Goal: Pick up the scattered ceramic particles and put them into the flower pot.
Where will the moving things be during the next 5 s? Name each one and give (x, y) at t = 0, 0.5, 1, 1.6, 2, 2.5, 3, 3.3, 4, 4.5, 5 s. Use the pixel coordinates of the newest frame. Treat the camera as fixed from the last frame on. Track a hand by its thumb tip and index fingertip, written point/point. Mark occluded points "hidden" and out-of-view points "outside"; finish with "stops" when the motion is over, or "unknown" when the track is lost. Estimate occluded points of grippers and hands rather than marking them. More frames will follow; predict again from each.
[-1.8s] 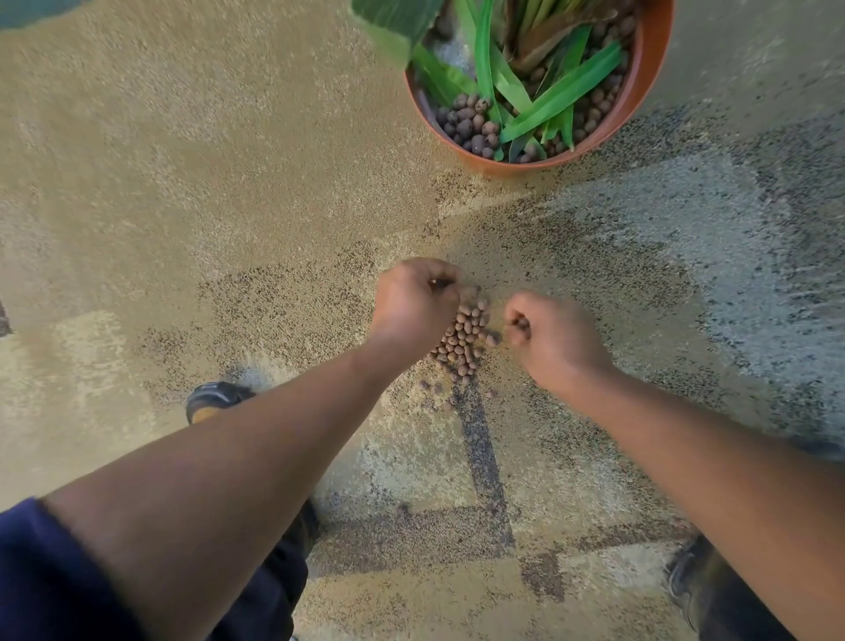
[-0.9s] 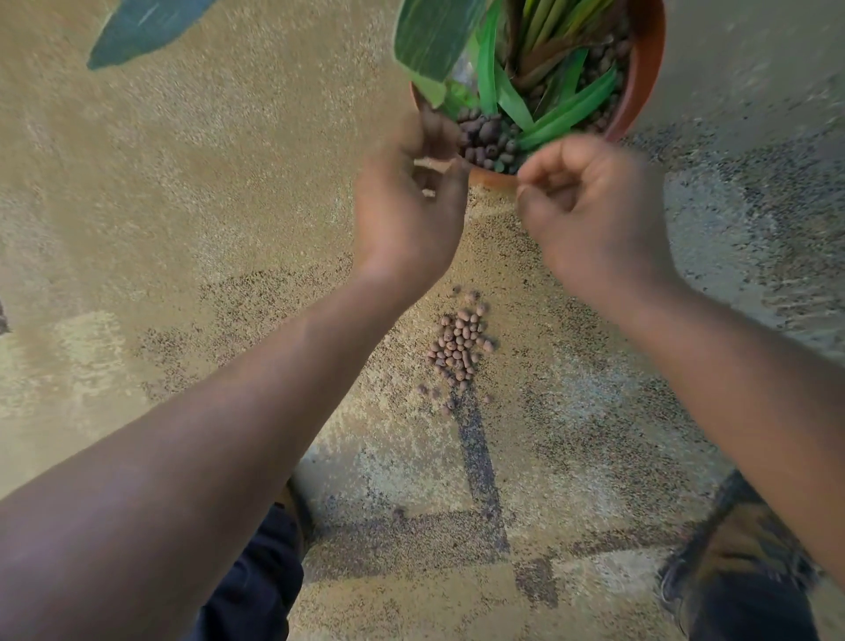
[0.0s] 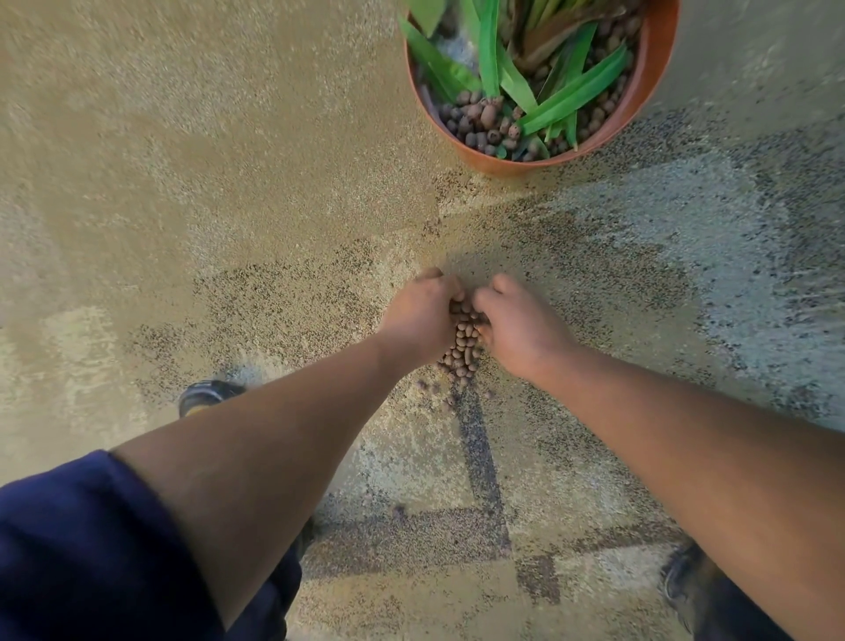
handful of brown clay pebbles: hidden hidden hidden (456, 323) (447, 290) hidden hidden hidden hidden hidden hidden
handful of brown clay pebbles: hidden hidden hidden (499, 354) (553, 290) hidden hidden hidden hidden hidden hidden
left hand: (446, 310)/(466, 302) (451, 313)/(464, 309) (448, 317)/(463, 318) (446, 323)/(461, 321) (458, 303)/(472, 293) (494, 108)/(491, 81) (477, 102)/(477, 82) (443, 253)/(451, 241) (435, 373)/(439, 355) (424, 377)/(440, 363) (428, 367)/(440, 361)
right hand: (483, 324)/(479, 308) (485, 346)/(485, 321) (496, 364)/(486, 339) (506, 357)/(504, 359) (521, 295)/(524, 289) (547, 107)/(565, 95) (566, 117)/(565, 97) (513, 264)/(500, 254) (476, 359)/(471, 331) (501, 354)/(490, 324) (505, 348)/(498, 347)

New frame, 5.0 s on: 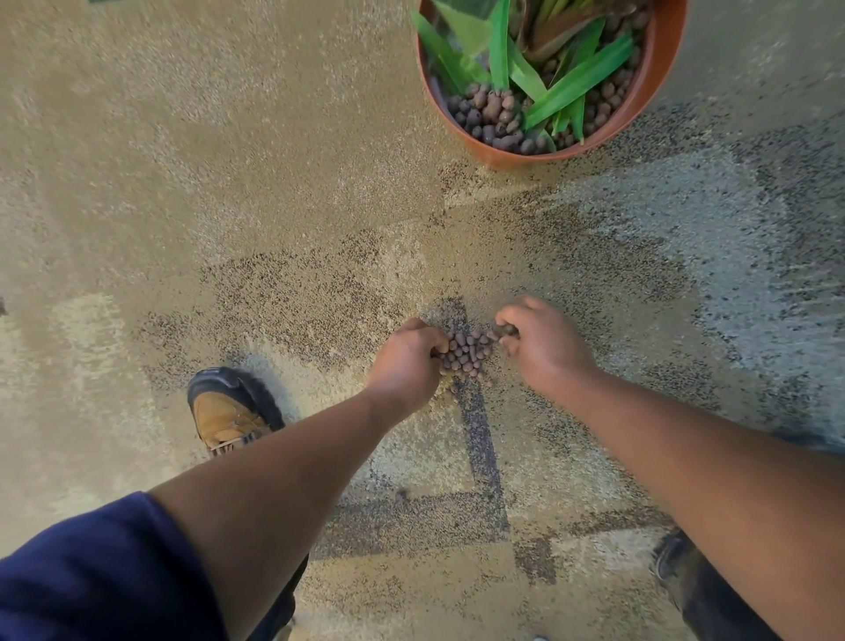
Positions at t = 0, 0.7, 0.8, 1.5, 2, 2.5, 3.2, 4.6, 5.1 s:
handful of brown clay pebbles: (438, 354) (438, 350) (438, 348) (440, 221) hidden hidden hidden hidden hidden
handful of brown clay pebbles: (507, 330) (502, 334) (502, 335) (540, 223) hidden hidden hidden hidden hidden
handful of brown clay pebbles: hidden hidden hidden hidden hidden hidden hidden (483, 354) (503, 347)
left hand: (432, 355)/(444, 350) (430, 346)/(442, 340) (437, 344)/(442, 338) (473, 212)/(484, 198) (510, 89)/(487, 80) (469, 185)/(472, 162) (463, 341)/(471, 308) (455, 342)/(470, 348) (462, 343)/(476, 337)
right hand: (507, 338)/(501, 336) (511, 337)/(505, 339) (514, 336)/(506, 340) (530, 236)/(535, 210) (561, 83)/(570, 62) (550, 154)/(540, 138) (492, 348)/(491, 324) (485, 359)/(482, 343) (492, 353)/(493, 353)

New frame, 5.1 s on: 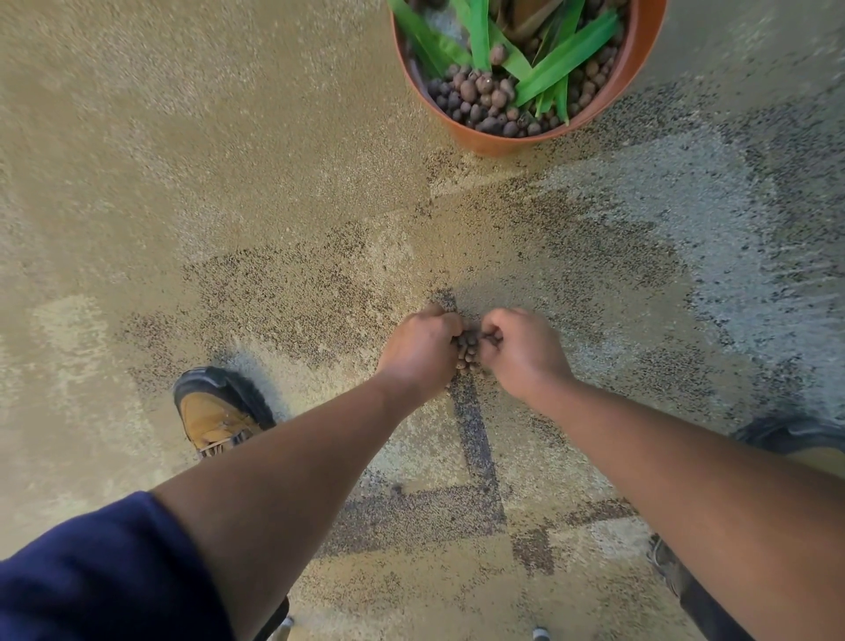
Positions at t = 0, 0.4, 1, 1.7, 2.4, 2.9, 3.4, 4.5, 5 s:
handful of brown clay pebbles: (457, 341) (456, 341) (454, 335) (483, 57) hidden hidden hidden hidden hidden
handful of brown clay pebbles: (494, 337) (504, 327) (503, 325) (551, 51) hidden hidden hidden hidden hidden
handful of brown clay pebbles: hidden hidden hidden hidden hidden hidden (441, 360) (433, 289) (471, 89)
handful of brown clay pebbles: hidden hidden hidden hidden hidden hidden (468, 359) (525, 267) (540, 80)
left hand: (452, 335)/(466, 329) (448, 338)/(458, 327) (440, 323)/(456, 325) (506, 62)/(493, 44) (440, 289)/(444, 264) (440, 382)/(438, 341) (427, 368)/(441, 348) (440, 303)/(451, 287) (491, 104)/(497, 71)
right hand: (483, 344)/(484, 344) (490, 338)/(490, 336) (486, 333)/(486, 328) (539, 61)/(556, 48) (496, 277)/(483, 262) (469, 353)/(458, 327) (480, 357)/(474, 347) (502, 281)/(501, 270) (531, 83)/(531, 59)

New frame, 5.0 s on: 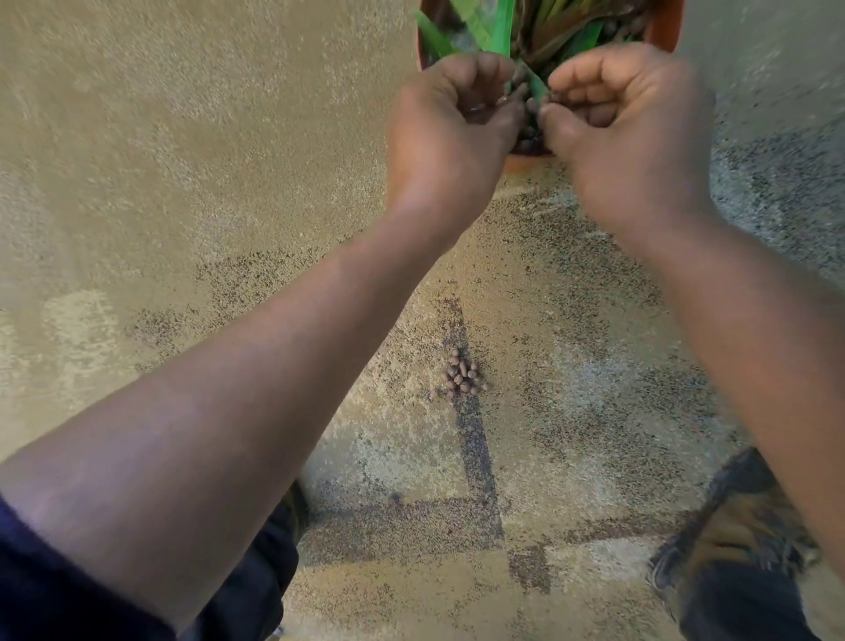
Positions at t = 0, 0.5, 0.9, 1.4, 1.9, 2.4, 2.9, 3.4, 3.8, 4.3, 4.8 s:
handful of brown clay pebbles: (462, 373) (462, 373) (467, 378) (465, 379) (471, 359) (502, 185) hidden hidden hidden hidden hidden
single brown clay pebble: (395, 498) (395, 498) (395, 498) (395, 498) (395, 498) (395, 498) (395, 498) (395, 498) (395, 498) (410, 446) (426, 390)
left hand: (509, 121)/(517, 90) (445, 295)/(461, 268) (449, 415)/(464, 351) (449, 373)/(465, 371) (460, 348)/(472, 346) (491, 176)/(503, 168) (494, 104)/(487, 104) (478, 178)/(478, 171) (401, 468)/(393, 474) (394, 499)/(386, 519) (437, 386)/(442, 388)
right hand: (549, 103)/(549, 80) (501, 291)/(490, 280) (474, 396)/(475, 353) (476, 384)/(472, 374) (476, 359)/(478, 350) (516, 170)/(530, 154) (540, 127)/(551, 112) (526, 175)/(520, 164) (467, 382)/(455, 370) (479, 378)/(467, 364) (490, 385)/(480, 360)

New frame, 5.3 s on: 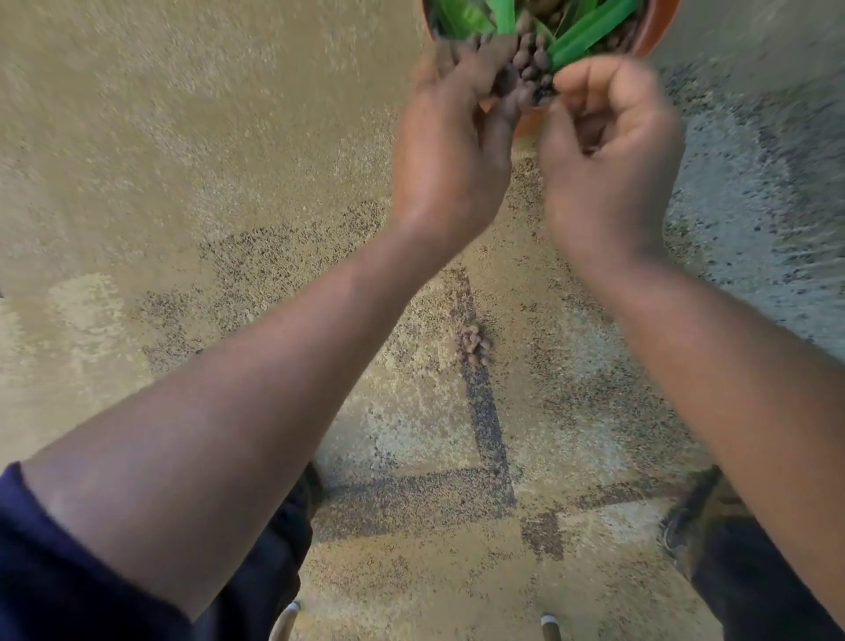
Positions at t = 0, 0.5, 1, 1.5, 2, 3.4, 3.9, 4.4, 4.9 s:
handful of brown clay pebbles: hidden hidden (471, 347) (475, 357) (442, 321) hidden hidden hidden hidden
handful of brown clay pebbles: hidden hidden hidden hidden hidden (482, 350) (477, 356) (509, 351) (548, 313)
handful of brown clay pebbles: hidden hidden hidden hidden hidden (471, 360) (464, 348) (470, 365) (486, 372)
left hand: (502, 95)/(502, 55) (459, 272)/(473, 241) (473, 348)/(476, 339) (469, 352)/(480, 358) (437, 327)/(452, 326) (458, 256)/(463, 251) (471, 357)/(469, 350) (475, 366)/(471, 365) (468, 393)/(493, 383)
right hand: (555, 111)/(556, 89) (516, 290)/(507, 273) (484, 355)/(484, 337) (490, 365)/(488, 358) (485, 364)/(487, 362) (498, 309)/(493, 285) (473, 359)/(478, 360) (509, 357)/(512, 362) (532, 319)/(539, 315)

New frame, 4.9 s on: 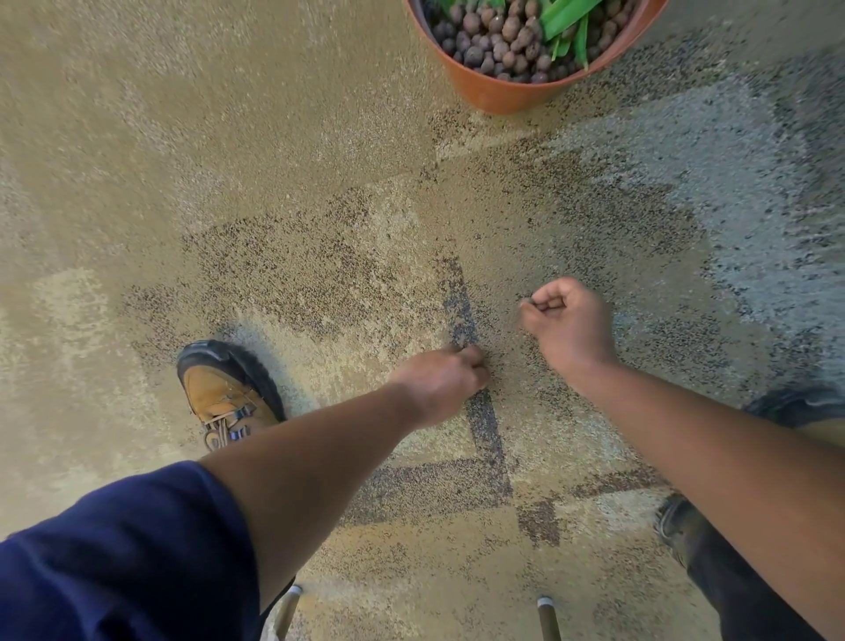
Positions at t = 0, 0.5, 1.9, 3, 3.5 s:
handful of brown clay pebbles: (479, 366) (437, 310) hidden hidden hidden
left hand: (462, 386)/(488, 375) (434, 308)/(450, 305) (464, 358)/(419, 247) (488, 274)/(471, 235) (498, 183)/(480, 53)
right hand: (527, 311)/(534, 306) (538, 315)/(542, 308) (538, 356)/(586, 242) (538, 255)/(542, 217) (545, 173)/(629, 24)

